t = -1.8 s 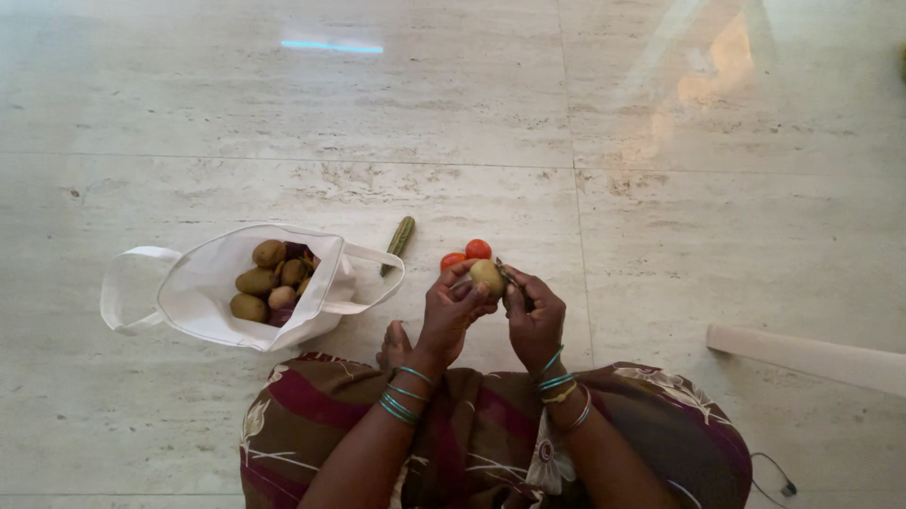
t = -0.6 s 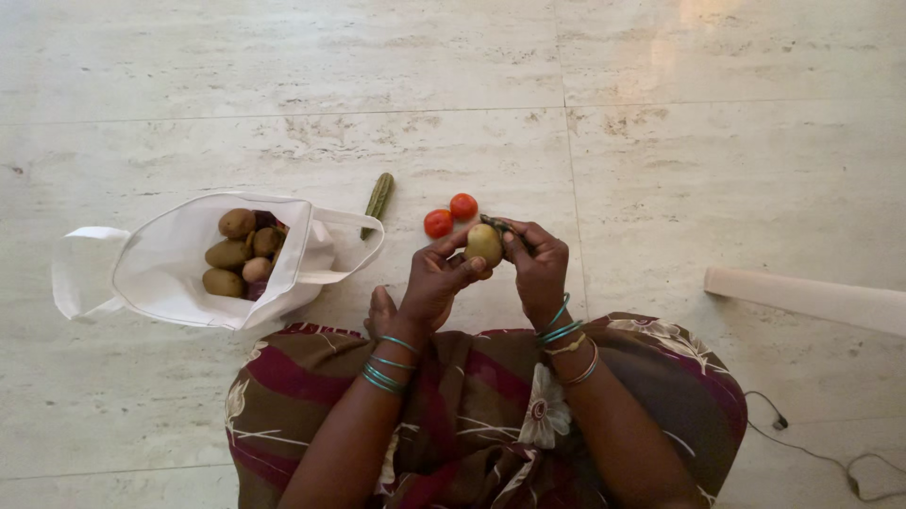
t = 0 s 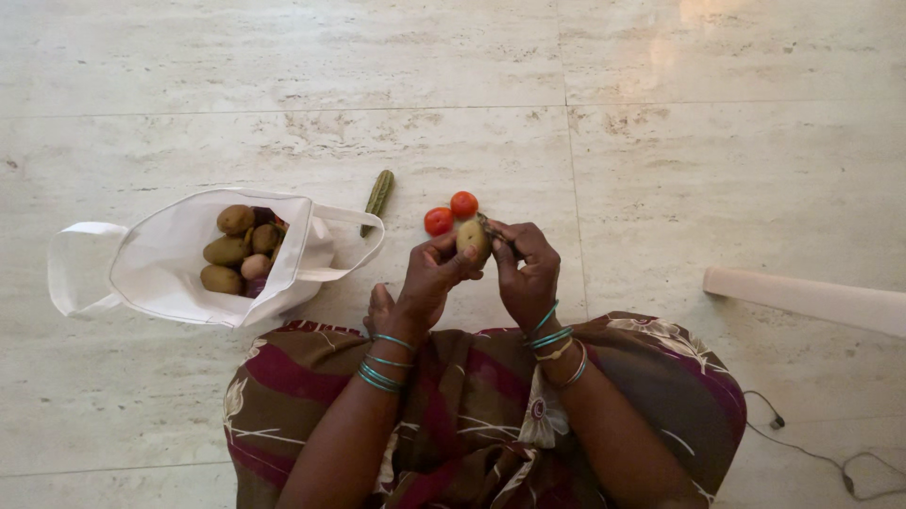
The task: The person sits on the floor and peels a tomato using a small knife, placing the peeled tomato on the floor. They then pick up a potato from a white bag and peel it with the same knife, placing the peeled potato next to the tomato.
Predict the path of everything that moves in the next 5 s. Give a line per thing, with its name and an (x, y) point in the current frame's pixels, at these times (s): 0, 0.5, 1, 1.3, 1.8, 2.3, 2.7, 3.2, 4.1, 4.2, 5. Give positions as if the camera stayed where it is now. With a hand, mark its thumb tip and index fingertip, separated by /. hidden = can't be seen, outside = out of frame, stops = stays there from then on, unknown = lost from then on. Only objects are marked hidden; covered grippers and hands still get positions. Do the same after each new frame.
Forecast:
small yellow-brown potato: (473, 242) (457, 225) (475, 235) (453, 231) (465, 233) (466, 234) (462, 234) (472, 239) (469, 244) (467, 242) (473, 248)
small dark peeling knife: (490, 229) (475, 228) (494, 223) (472, 227) (486, 232) (486, 232) (483, 237) (493, 234) stops
left hand: (471, 248)/(480, 235) (449, 229)/(461, 213) (458, 237)/(473, 213) (453, 231)/(459, 209) (458, 231)/(464, 212) (466, 237)/(464, 215) (460, 232)/(467, 217) (465, 235)/(465, 218) (476, 242)/(470, 225) stops
right hand: (497, 240)/(492, 225) (474, 251)/(466, 231) (497, 231)/(493, 214) (473, 250)/(466, 229) (486, 243)/(482, 225) (491, 241)/(487, 225) (484, 245)/(482, 231) (494, 241)/(490, 226) (488, 243)/(486, 225) (486, 244)/(484, 227) (493, 245)/(489, 226)

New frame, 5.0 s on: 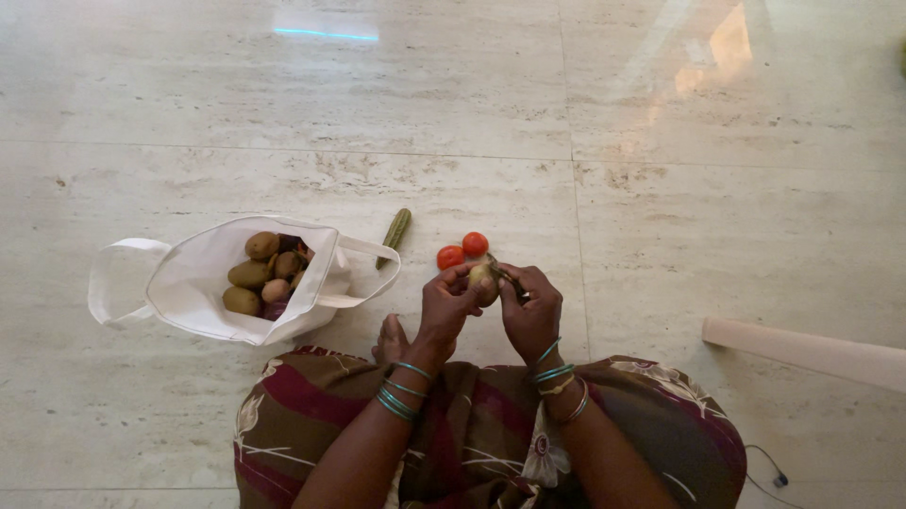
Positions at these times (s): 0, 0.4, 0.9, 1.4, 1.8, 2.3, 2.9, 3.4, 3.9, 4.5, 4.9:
small yellow-brown potato: (483, 283) (479, 280) (487, 284) (468, 269) (469, 269) (483, 282) (472, 272) (483, 279) (473, 274) (466, 270) (487, 285)
left hand: (485, 278)/(483, 266) (477, 276)/(479, 264) (484, 280)/(489, 272) (459, 263)/(470, 258) (462, 265)/(471, 257) (481, 278)/(487, 266) (468, 269)/(476, 260) (476, 273)/(484, 268) (469, 269)/(477, 264) (464, 265)/(473, 259) (481, 278)/(486, 272)
right hand: (503, 281)/(500, 263) (498, 282)/(499, 267) (508, 275)/(505, 264) (488, 285)/(486, 266) (489, 285)/(488, 267) (504, 277)/(498, 265) (491, 286)/(488, 267) (504, 279)/(500, 261) (491, 288)/(488, 269) (486, 291)/(482, 271) (509, 277)/(502, 260)

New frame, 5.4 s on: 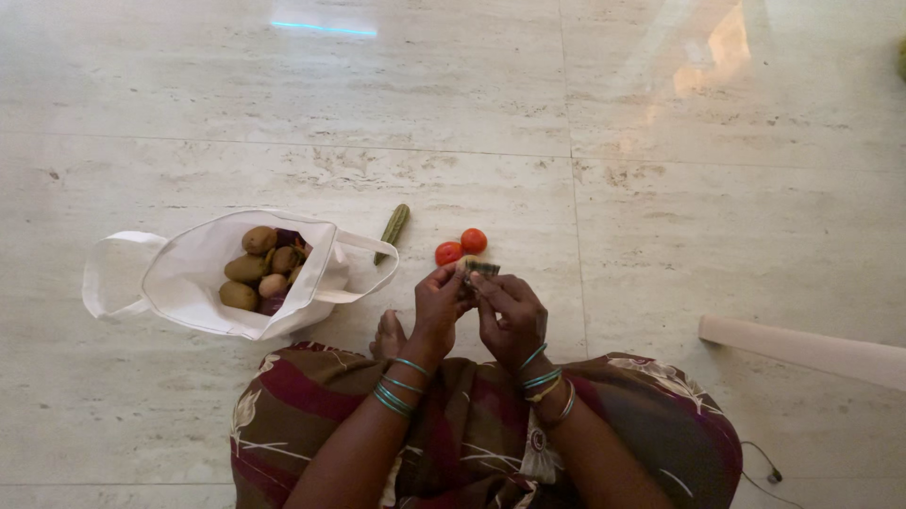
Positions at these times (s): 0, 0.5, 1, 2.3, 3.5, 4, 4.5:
right hand: (480, 291)/(474, 271) (497, 278)/(494, 259) (488, 283)/(483, 265) (493, 283)/(489, 261) (499, 277)/(494, 261) (489, 287)/(482, 268) (493, 282)/(487, 263)

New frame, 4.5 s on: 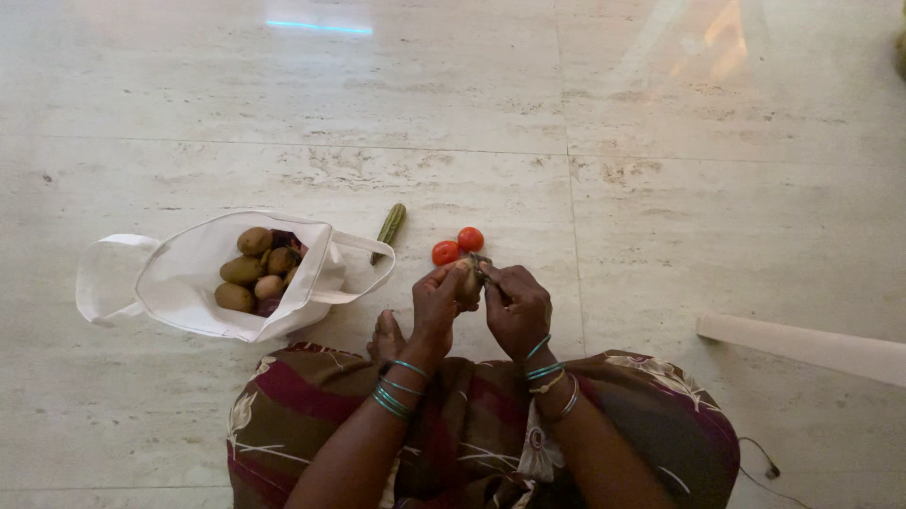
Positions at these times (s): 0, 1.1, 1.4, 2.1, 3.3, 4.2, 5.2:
small yellow-brown potato: (467, 279) (468, 276) (474, 278) (477, 272) (467, 263) (486, 277) (468, 261)
small dark peeling knife: (480, 266) (482, 263) (485, 262) (497, 262) (486, 256) (500, 259) (485, 258)
left hand: (459, 266)/(472, 264) (464, 265)/(473, 260) (467, 266)/(478, 259) (465, 265)/(477, 257) (470, 270)/(464, 243) (493, 296)/(483, 254) (463, 270)/(464, 243)
right hand: (489, 280)/(483, 262) (487, 285)/(482, 266) (491, 280)/(484, 263) (499, 274)/(492, 260) (487, 277)/(478, 258) (507, 269)/(499, 250) (494, 277)/(485, 255)

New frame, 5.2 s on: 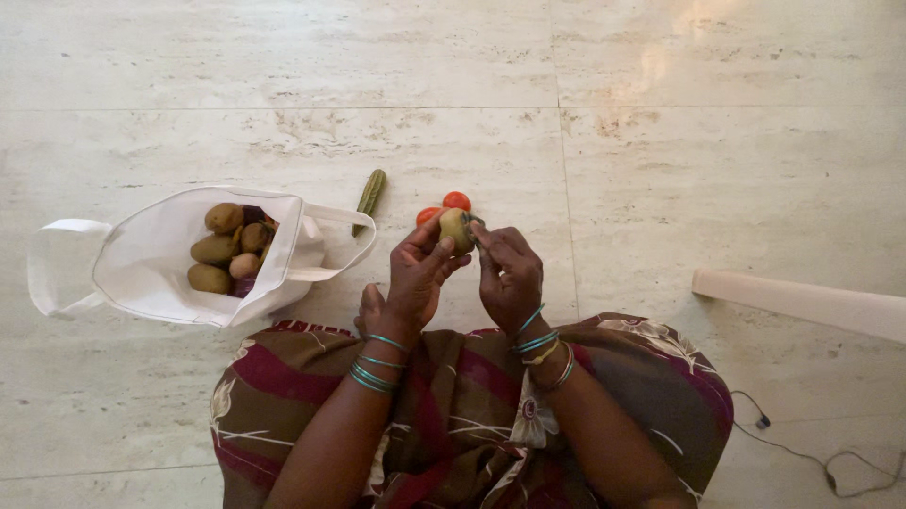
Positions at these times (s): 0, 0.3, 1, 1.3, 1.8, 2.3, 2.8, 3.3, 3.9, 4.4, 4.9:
small yellow-brown potato: (456, 230) (466, 238) (472, 236) (458, 232) (464, 238) (451, 227) (465, 235) (459, 235) (458, 235) (474, 244) (462, 233)
small dark peeling knife: (473, 226) (480, 227) (489, 229) (472, 225) (479, 229) (469, 237) (482, 231) (475, 229) (474, 232) (491, 227) (488, 238)
left hand: (450, 240)/(451, 211) (455, 244)/(465, 217) (465, 239)/(467, 214) (455, 232)/(459, 214) (459, 234)/(464, 219) (442, 228)/(449, 211) (459, 238)/(458, 215) (452, 234)/(461, 218) (453, 235)/(464, 218) (463, 243)/(469, 221) (458, 237)/(457, 211)
right hand: (483, 246)/(472, 223) (493, 240)/(482, 220) (492, 239)/(488, 214) (475, 250)/(470, 220) (485, 243)/(479, 217) (470, 252)/(468, 223) (487, 243)/(482, 219) (477, 251)/(472, 224) (475, 255)/(465, 228) (495, 236)/(484, 224) (485, 244)/(479, 226)

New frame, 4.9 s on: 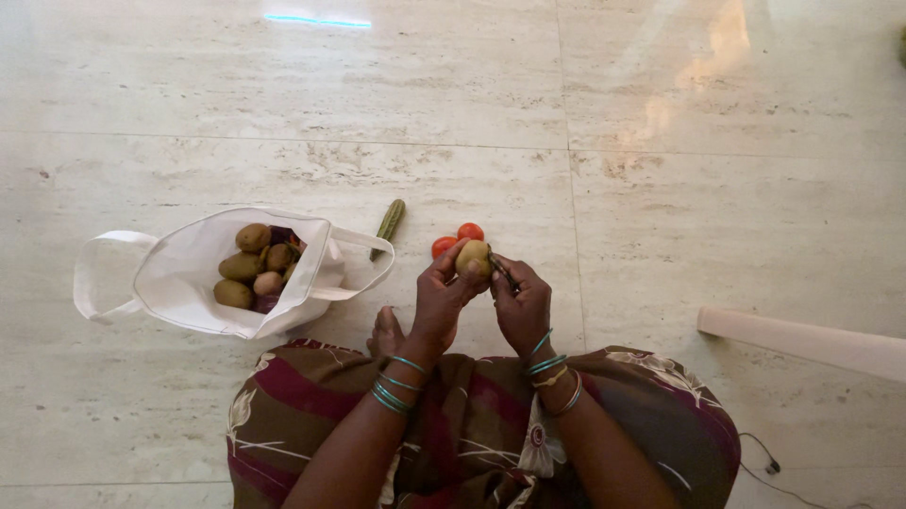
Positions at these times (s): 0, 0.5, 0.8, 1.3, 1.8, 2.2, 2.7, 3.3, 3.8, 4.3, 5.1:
small yellow-brown potato: (474, 260) (471, 266) (479, 268) (469, 262) (466, 258) (464, 260) (469, 265) (489, 279) (478, 272) (469, 260) (468, 259)
left hand: (470, 264)/(470, 240) (473, 269)/(473, 249) (475, 271)/(477, 249) (466, 265)/(467, 246) (467, 262)/(468, 243) (466, 261)/(462, 243) (473, 268)/(468, 249) (494, 287)/(493, 262) (484, 275)/(480, 259) (464, 263)/(467, 245) (463, 258)/(470, 248)

